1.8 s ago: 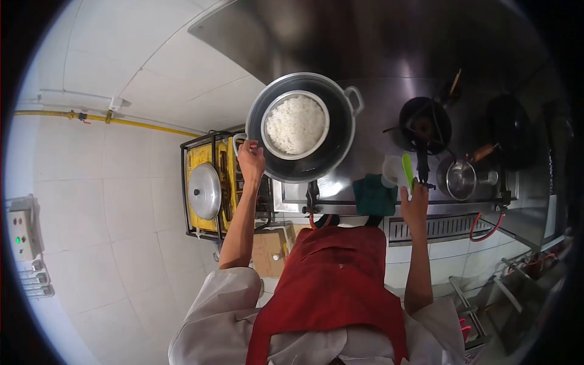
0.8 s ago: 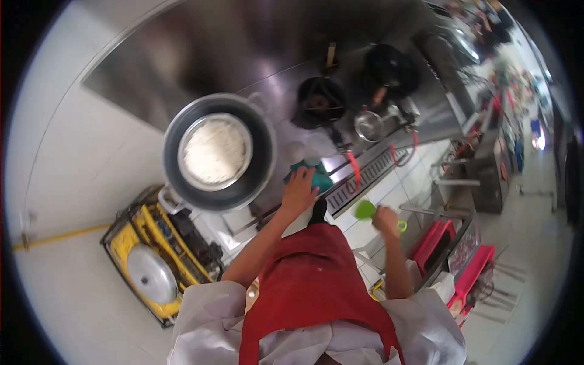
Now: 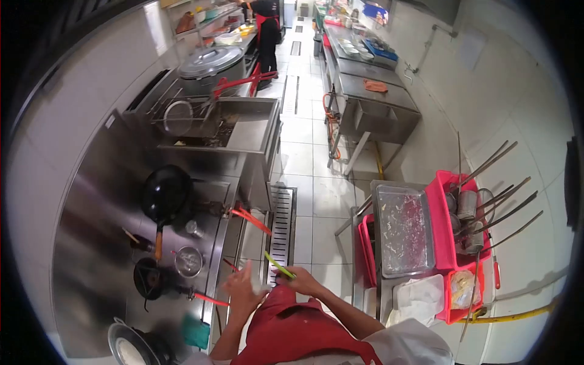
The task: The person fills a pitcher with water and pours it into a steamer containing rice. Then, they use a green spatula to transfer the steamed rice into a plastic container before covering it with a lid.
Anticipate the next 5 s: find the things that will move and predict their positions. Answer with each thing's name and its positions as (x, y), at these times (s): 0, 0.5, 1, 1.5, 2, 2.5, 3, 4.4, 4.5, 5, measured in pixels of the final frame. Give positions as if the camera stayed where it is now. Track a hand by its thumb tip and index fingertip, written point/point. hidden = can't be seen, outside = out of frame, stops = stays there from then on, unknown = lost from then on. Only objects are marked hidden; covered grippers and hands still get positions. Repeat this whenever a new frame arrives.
green rice spatula: (284, 270) (342, 151) (335, 79) (317, 53) (320, 42) (311, 24) (314, 24) (314, 9) (315, 8) (319, 4)
clear plastic pitcher: (252, 278) (331, 153) (323, 80) (309, 54) (314, 43) (307, 25) (311, 26) (311, 9) (313, 7) (318, 3)
left hand: (267, 293)/(245, 263) (325, 156)/(316, 135) (303, 149)/(297, 155) (288, 108)/(281, 111) (286, 69)/(283, 70) (294, 52)/(289, 54) (294, 35)/(293, 36) (297, 21)/(296, 22) stops
right hand: (280, 281)/(282, 275) (339, 153)/(341, 159) (332, 78)/(334, 83) (314, 52)/(316, 56) (318, 42)/(319, 44) (310, 24)/(312, 26) (313, 24)/(314, 26) (313, 8)/(313, 9) (314, 7)/(314, 8) (318, 3)/(318, 4)

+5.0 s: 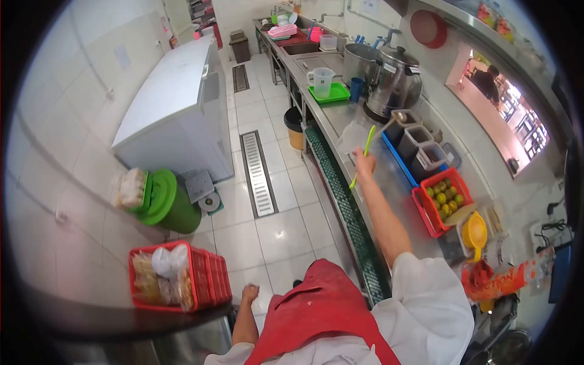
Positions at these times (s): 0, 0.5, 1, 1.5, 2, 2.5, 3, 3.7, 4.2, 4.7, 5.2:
green rice spatula: (365, 153) (345, 89) (340, 94) (297, 181) (312, 309) (246, 349) outside outside hidden hidden hidden
clear plastic pitcher: (354, 140) (340, 82) (341, 85) (341, 85) hidden hidden hidden hidden hidden hidden hidden
left hand: (260, 289)/(257, 291) (257, 175)/(260, 182) (278, 134)/(273, 142) (290, 157)/(282, 159) (325, 246)/(324, 245) (345, 338)/(350, 333) outside unknown
right hand: (357, 148)/(355, 154) (340, 85)/(338, 90) (335, 92)/(337, 98) (293, 176)/(289, 183) (308, 304)/(304, 306) (249, 344)/(246, 339) outside outside unknown

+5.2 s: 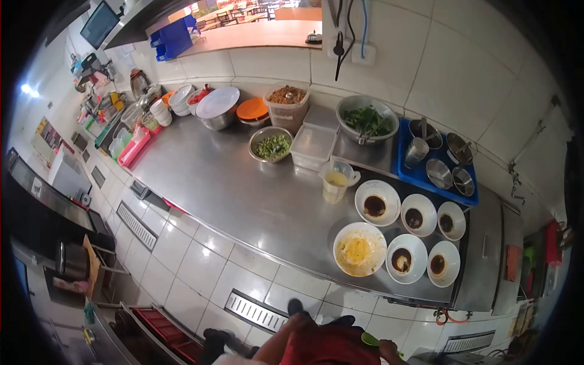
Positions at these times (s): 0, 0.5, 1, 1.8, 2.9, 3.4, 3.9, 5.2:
green rice spatula: (374, 342) (356, 305) (376, 272) (378, 281) (375, 292) (363, 341) outside hidden
translucent plastic rice container: hidden hidden (358, 262) (360, 268) (352, 296) (333, 356) outside hidden
translucent plastic container lid: hidden hidden hidden (364, 263) (352, 296) (343, 354) outside hidden
left hand: (308, 320)/(305, 320) (320, 325)/(313, 314) (311, 330)/(303, 327) (333, 285)/(332, 283) (336, 291)/(334, 293) (315, 357)/(313, 360) outside unknown
right hand: (375, 346)/(378, 346) (358, 308)/(357, 306) (372, 270)/(374, 268) (376, 272)/(376, 276) (370, 292)/(370, 295) (360, 345)/(359, 344) outside unknown

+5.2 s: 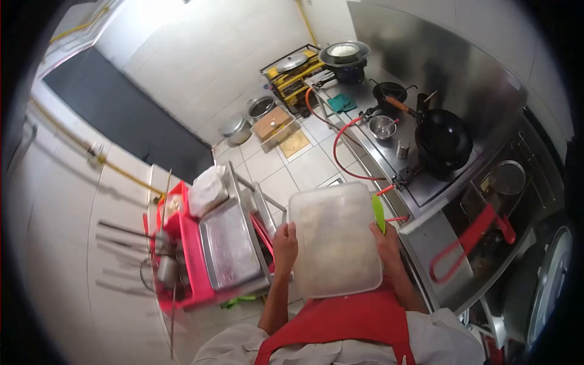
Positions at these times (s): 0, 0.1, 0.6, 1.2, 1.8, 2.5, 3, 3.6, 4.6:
green rice spatula: (381, 221) (369, 192) (334, 107) (351, 92) (360, 73) (355, 70) (340, 51) (369, 66) (337, 89)
translucent plastic rice container: (335, 242) (324, 209) (308, 115) (334, 95) (336, 92) (335, 91) (334, 91) (339, 93) (339, 93)
translucent plastic container lid: (335, 238) (317, 189) (282, 77) (317, 50) (325, 43) (323, 43) (314, 13) (337, 19) (328, 20)
left hand: (291, 223)/(290, 235) (284, 184)/(283, 197) (289, 88)/(287, 97) (325, 70)/(324, 76) (333, 72)/(337, 69) (332, 71)/(338, 66) (331, 66)/(337, 69) (312, 89)/(305, 95) (319, 78)/(319, 78)
right hand: (372, 225)/(372, 230) (360, 193)/(361, 198) (327, 104)/(332, 107) (347, 89)/(350, 94) (356, 73)/(361, 74) (352, 70)/(357, 72) (338, 52)/(341, 51) (372, 67)/(372, 62) (335, 88)/(338, 88)

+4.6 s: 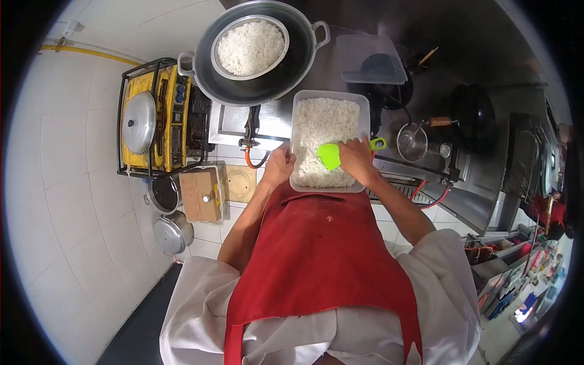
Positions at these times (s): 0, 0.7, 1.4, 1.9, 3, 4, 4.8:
green rice spatula: (345, 151) (326, 152) (355, 147) (349, 116) (251, 28) (345, 108) (354, 116)
left hand: (292, 156)/(289, 155) (285, 148)/(284, 138) (298, 135)/(318, 117) (283, 96)/(315, 87) (211, 51)/(212, 51) (291, 127)/(287, 111) (315, 150)/(308, 120)
right hand: (342, 155)/(341, 148) (319, 157)/(318, 154) (346, 149)/(346, 142) (346, 119)/(346, 111) (253, 31)/(250, 27) (323, 118)/(322, 116) (337, 130)/(330, 125)

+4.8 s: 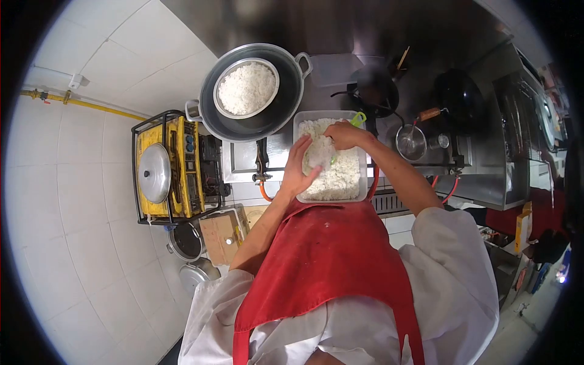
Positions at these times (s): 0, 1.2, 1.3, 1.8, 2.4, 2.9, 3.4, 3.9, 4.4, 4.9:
green rice spatula: (349, 130) (368, 128) (368, 128) (333, 71) (248, 58) (253, 63) (254, 71) (296, 67) (346, 123) (346, 129)
left hand: (320, 165)/(308, 140) (347, 167)/(337, 137) (345, 167)/(336, 137) (305, 114)/(286, 83) (223, 79)/(218, 71) (227, 78)/(227, 72) (222, 76)/(227, 71) (229, 83)/(230, 80) (305, 162)/(293, 141) (302, 159)/(297, 142)
right hand: (337, 145)/(330, 143) (353, 145)/(342, 141) (353, 144)/(342, 140) (315, 96)/(306, 95) (251, 59)/(247, 57) (258, 66)/(254, 62) (256, 73)/(252, 69) (297, 70)/(295, 68) (337, 129)/(339, 131) (335, 144)/(335, 145)

